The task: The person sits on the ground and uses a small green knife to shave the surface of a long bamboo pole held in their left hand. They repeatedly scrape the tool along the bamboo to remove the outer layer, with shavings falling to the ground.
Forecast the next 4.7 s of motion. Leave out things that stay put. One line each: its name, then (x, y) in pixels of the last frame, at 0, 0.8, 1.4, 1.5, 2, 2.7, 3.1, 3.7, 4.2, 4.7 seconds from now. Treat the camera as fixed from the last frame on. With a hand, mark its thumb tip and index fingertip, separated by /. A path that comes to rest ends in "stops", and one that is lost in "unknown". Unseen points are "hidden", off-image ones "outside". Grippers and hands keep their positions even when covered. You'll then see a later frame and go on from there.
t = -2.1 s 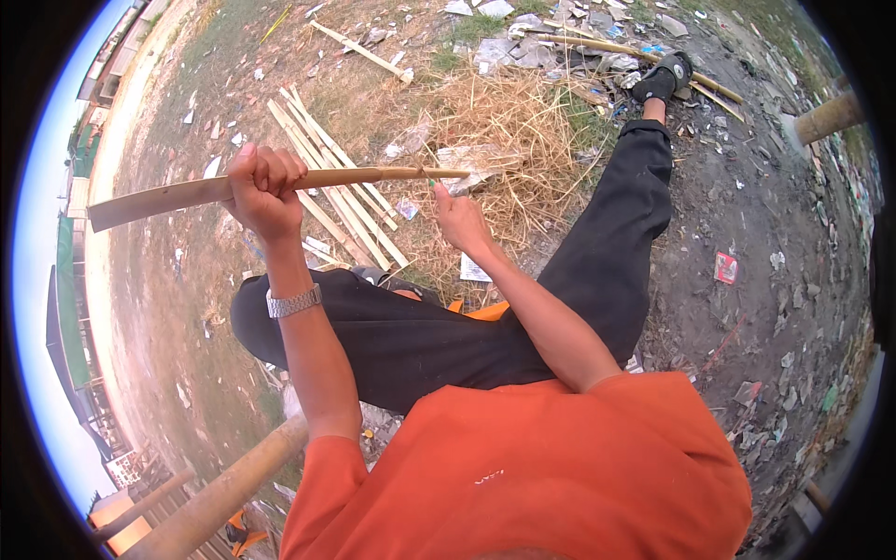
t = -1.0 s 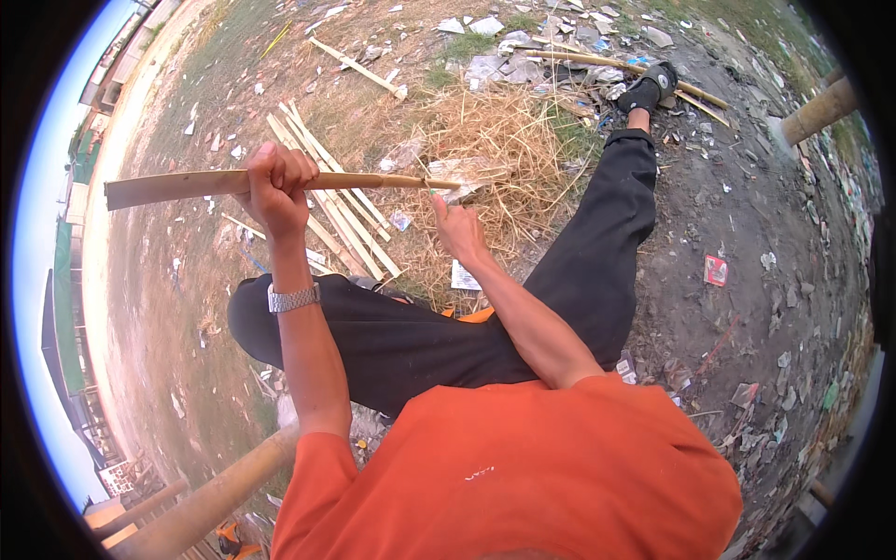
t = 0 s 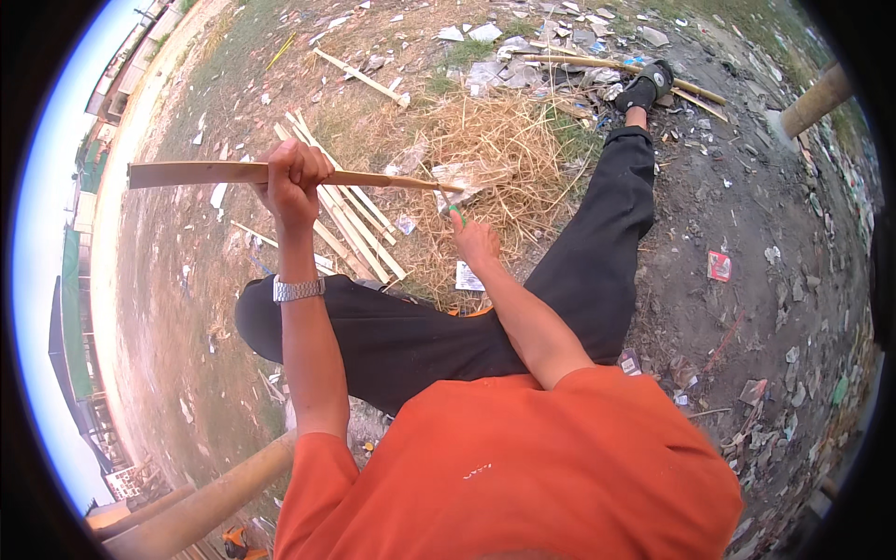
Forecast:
long split bamboo strip: (336, 178) (325, 165) (317, 159) (319, 157) (324, 151) (327, 156) (321, 165) (367, 126) (350, 126) (375, 135)
small green knife: (452, 209) (443, 187) (483, 196) (470, 186) (450, 194) (449, 190) (453, 192) (463, 186) (471, 196) (469, 193)
left hand: (284, 140)/(286, 177) (258, 133)/(262, 167) (257, 123)/(260, 157) (256, 123)/(260, 156) (254, 118)/(256, 152) (256, 123)/(255, 159) (255, 133)/(259, 165) (338, 63)/(329, 101) (313, 72)/(309, 109) (328, 78)/(321, 119)
right hand: (457, 213)/(471, 233) (446, 188)/(460, 217) (491, 199)/(501, 226) (473, 189)/(481, 220) (460, 200)/(470, 225) (452, 191)/(463, 221) (458, 197)/(471, 221) (466, 186)/(477, 207) (473, 196)/(478, 215) (468, 195)/(479, 212)

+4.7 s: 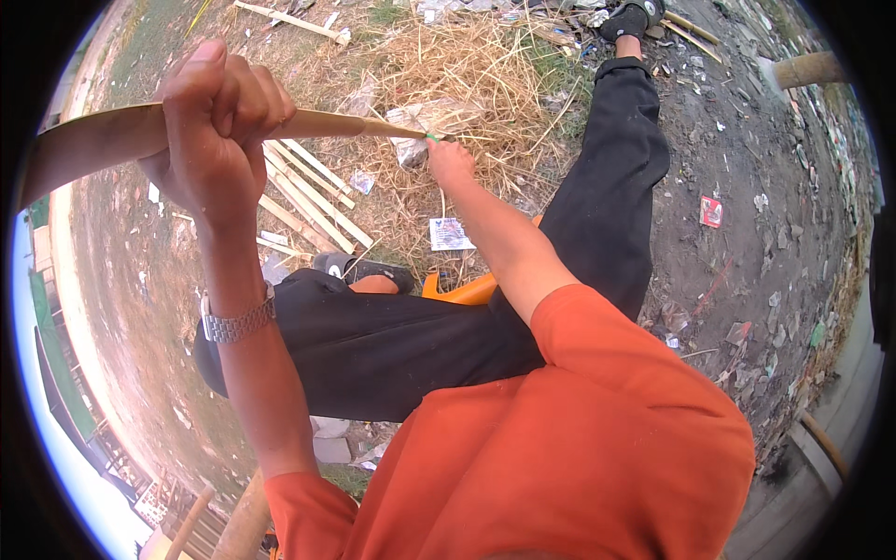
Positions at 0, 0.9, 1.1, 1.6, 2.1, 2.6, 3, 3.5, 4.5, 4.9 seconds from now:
long split bamboo strip: (300, 123) (236, 153) (239, 160) (245, 159) (257, 165) (250, 157) (249, 161) (269, 157) (239, 151) (235, 156)
small green knife: (431, 137) (390, 157) (385, 152) (408, 158) (389, 149) (397, 156) (406, 165) (395, 148) (442, 168) (376, 152)
left hand: (201, 53)/(206, 125) (144, 141)/(155, 192) (149, 148)/(164, 199) (155, 136)/(174, 188) (169, 135)/(185, 188) (167, 119)/(183, 175) (157, 119)/(178, 173) (165, 117)/(189, 176) (149, 110)/(165, 168) (138, 131)/(158, 182)
right hand: (431, 140)/(445, 157) (396, 163)/(405, 191) (402, 165)/(412, 190) (409, 162)/(418, 190) (403, 163)/(416, 188) (399, 163)/(411, 195) (404, 166)/(410, 190) (408, 158)/(417, 190) (442, 162)/(454, 183) (389, 157)/(394, 184)

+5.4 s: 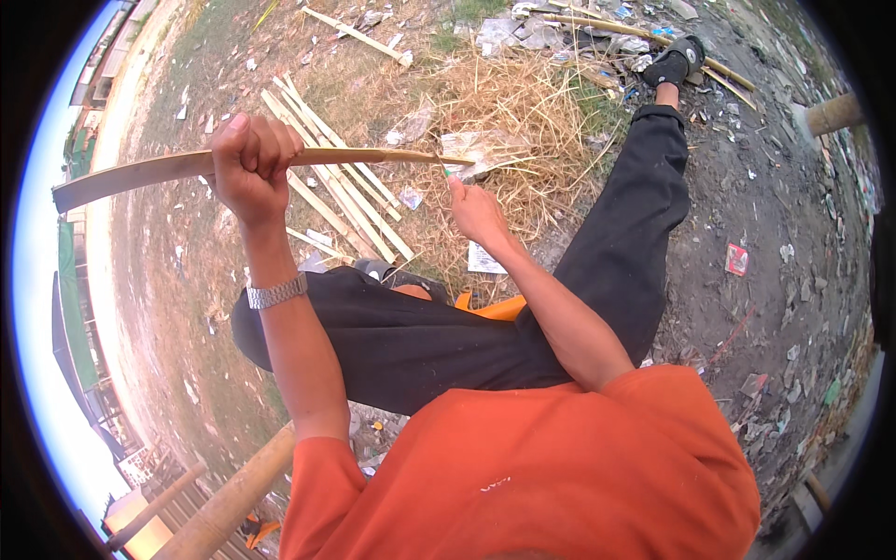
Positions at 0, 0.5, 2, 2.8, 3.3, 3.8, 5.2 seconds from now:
long split bamboo strip: (314, 155) (313, 161) (292, 145) (314, 149) (326, 158) (317, 147) (350, 169)
small green knife: (449, 174) (433, 170) (456, 169) (441, 171) (420, 166) (429, 159) (455, 186)
left hand: (236, 118)/(243, 166) (239, 125)/(244, 171) (200, 109)/(222, 140) (227, 105)/(241, 155) (243, 115)/(254, 166) (245, 98)/(254, 148) (287, 156)/(274, 193)
right hand: (448, 175)/(454, 206) (447, 180)/(451, 206) (461, 172)/(463, 200) (439, 175)/(446, 201) (427, 180)/(437, 187) (438, 167)/(443, 183) (463, 198)/(477, 210)

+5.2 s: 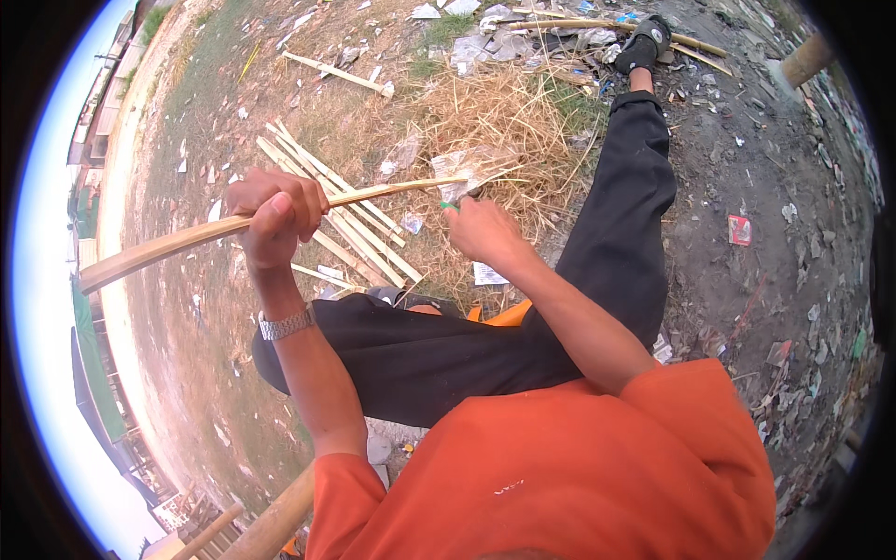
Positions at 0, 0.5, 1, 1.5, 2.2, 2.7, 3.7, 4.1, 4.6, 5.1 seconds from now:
long split bamboo strip: (336, 200) (387, 253) (378, 293) (381, 281) (362, 263) (353, 253) (331, 250) (335, 234) (317, 186) (313, 181)
small green knife: (445, 204) (445, 237) (443, 235) (446, 239) (456, 196) (451, 205) (416, 210) (434, 214) (450, 185) (445, 186)
left hand: (279, 195)/(274, 229) (363, 314)/(354, 329) (353, 349)/(356, 358) (362, 346)/(364, 354) (325, 318)/(337, 332) (298, 295)/(310, 321) (259, 274)/(277, 306) (268, 254)/(279, 290) (244, 168)/(256, 209) (244, 158)/(254, 199)
right hand: (454, 214)/(471, 224) (447, 244)/(458, 250) (456, 238)/(471, 233) (457, 236)/(477, 258) (471, 195)/(491, 223) (459, 212)/(484, 236) (429, 211)/(458, 246) (445, 213)/(470, 237) (450, 187)/(463, 221) (450, 188)/(465, 218)

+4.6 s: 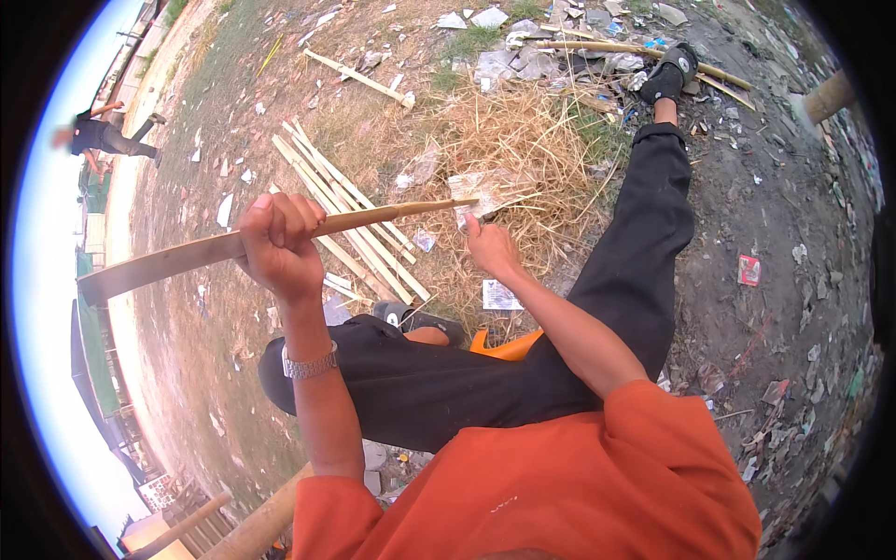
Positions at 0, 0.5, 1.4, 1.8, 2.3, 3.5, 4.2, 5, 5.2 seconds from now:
long split bamboo strip: (333, 224) (329, 219) (316, 215) (316, 216) (322, 210) (305, 211) (264, 242) (335, 238) (338, 235)
small green knife: (466, 211) (461, 212) (449, 207) (465, 188) (474, 218) (484, 195) (460, 230) (415, 226) (434, 224)
left hand: (257, 202)/(269, 244) (258, 190)/(268, 233) (253, 184)/(262, 227) (252, 176)/(260, 219) (248, 157)/(257, 205) (274, 172)/(254, 176) (286, 213)/(277, 228) (257, 216)/(300, 230) (256, 217)/(302, 227)
right hand: (466, 215)/(477, 249) (467, 215)/(479, 245) (465, 210)/(485, 234) (474, 199)/(485, 232) (475, 212)/(483, 242) (489, 210)/(494, 225) (468, 249)/(468, 256) (420, 245)/(432, 243) (439, 238)/(452, 235)

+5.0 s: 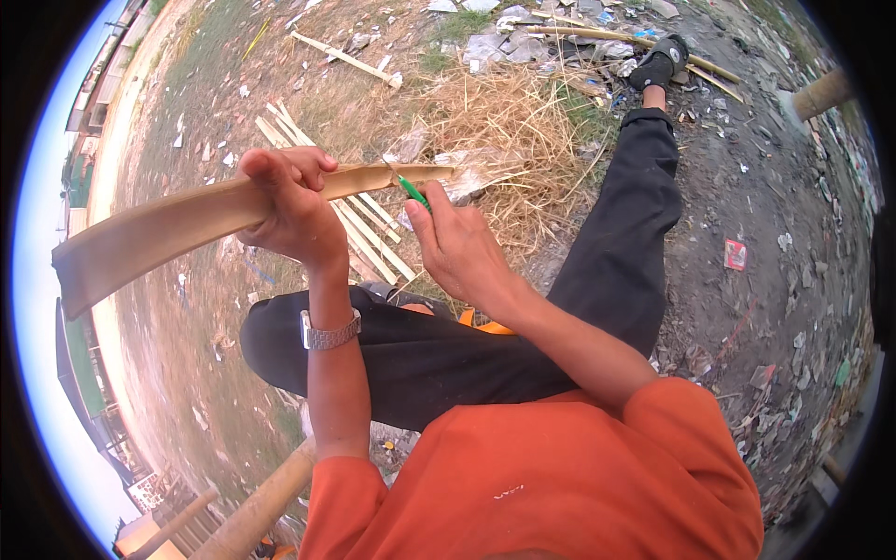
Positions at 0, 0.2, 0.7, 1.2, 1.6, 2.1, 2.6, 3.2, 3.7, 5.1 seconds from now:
long split bamboo strip: (330, 183) (333, 181) (334, 187) (317, 190) (326, 194) (346, 185) (328, 195) (338, 191) (353, 193) (351, 187)
small green knife: (409, 188) (426, 190) (419, 196) (457, 174) (402, 184) (422, 180) (424, 190) (413, 182) (431, 171) (461, 192)
left hand: (250, 154)/(292, 177) (248, 155)/(294, 175) (216, 210)/(290, 182) (210, 217)/(285, 186) (216, 233)/(289, 199) (212, 231)/(288, 197) (198, 252)/(269, 216) (207, 241)/(287, 217) (221, 262)/(307, 220) (206, 251)/(290, 212)
right hand: (414, 206)/(424, 206) (431, 204)/(444, 202) (423, 211)/(436, 211) (472, 184)/(473, 204) (424, 193)/(435, 225) (438, 185)/(445, 221) (428, 191)/(444, 235) (427, 187)/(444, 224) (444, 175)/(453, 219) (458, 190)/(470, 219)

